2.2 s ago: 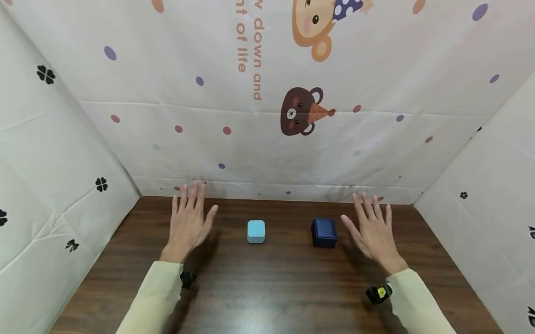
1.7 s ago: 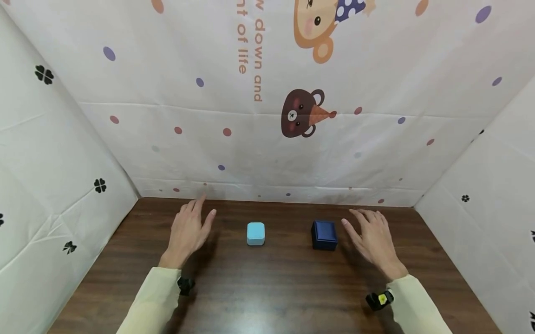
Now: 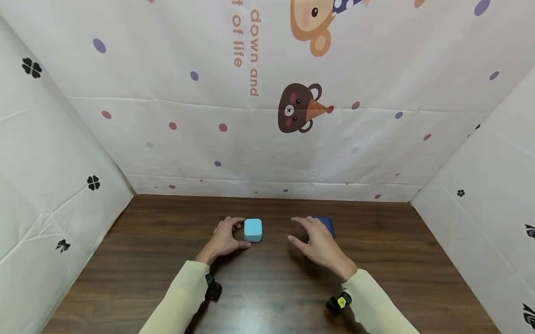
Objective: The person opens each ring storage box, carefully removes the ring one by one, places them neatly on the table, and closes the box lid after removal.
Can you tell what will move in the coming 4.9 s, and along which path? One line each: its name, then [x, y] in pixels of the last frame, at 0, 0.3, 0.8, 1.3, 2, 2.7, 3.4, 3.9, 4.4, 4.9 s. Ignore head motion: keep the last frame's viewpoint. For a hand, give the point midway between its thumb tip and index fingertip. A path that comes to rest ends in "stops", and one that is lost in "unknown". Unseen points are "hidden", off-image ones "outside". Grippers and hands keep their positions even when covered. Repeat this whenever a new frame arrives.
right hand: [292, 231] [276, 232] [260, 230] [259, 230] [256, 232] [257, 228] [257, 225] [258, 222] [259, 220] [261, 217]

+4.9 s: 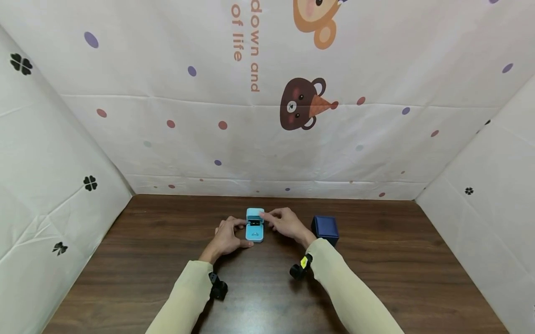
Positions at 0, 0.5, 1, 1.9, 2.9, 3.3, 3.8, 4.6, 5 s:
silver ring: [255, 234] [255, 234] [255, 234] [255, 234] [256, 257] stops
right hand: [263, 217] [264, 231] [257, 235] [257, 237] [258, 260] [256, 263] [255, 264] [257, 246] [266, 222]

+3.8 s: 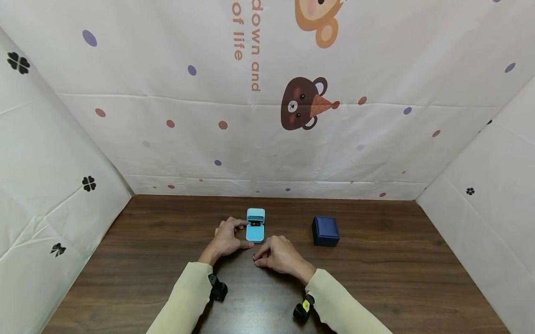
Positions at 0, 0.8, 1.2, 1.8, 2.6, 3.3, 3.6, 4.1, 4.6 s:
right hand: [255, 265] [258, 247] [266, 223] [264, 215] [259, 220] [260, 225] [260, 232] [260, 232] [282, 227]

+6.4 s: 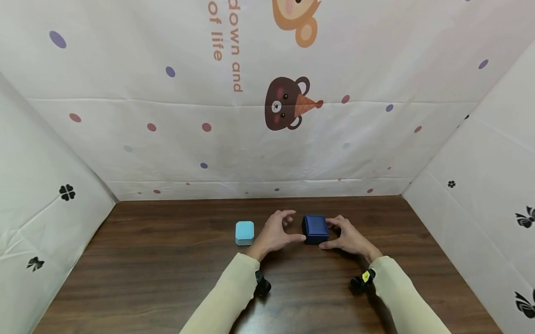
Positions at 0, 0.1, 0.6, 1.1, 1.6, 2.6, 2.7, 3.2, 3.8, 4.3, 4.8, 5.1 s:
left hand: [302, 225] [304, 226] [313, 228] [315, 227] [314, 227] [311, 214] [311, 213] [311, 210] [308, 212] [309, 231] [317, 233] [317, 233]

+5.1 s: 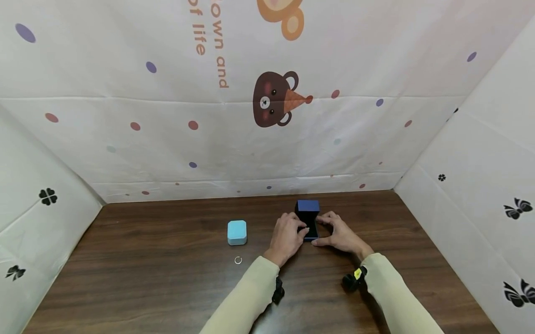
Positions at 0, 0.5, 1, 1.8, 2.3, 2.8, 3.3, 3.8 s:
gold ring: [307, 228] [307, 228] [308, 226] [310, 249] [312, 264] stops
left hand: [310, 230] [309, 231] [310, 230] [315, 263] [315, 262] [306, 242] [297, 212] [300, 207]

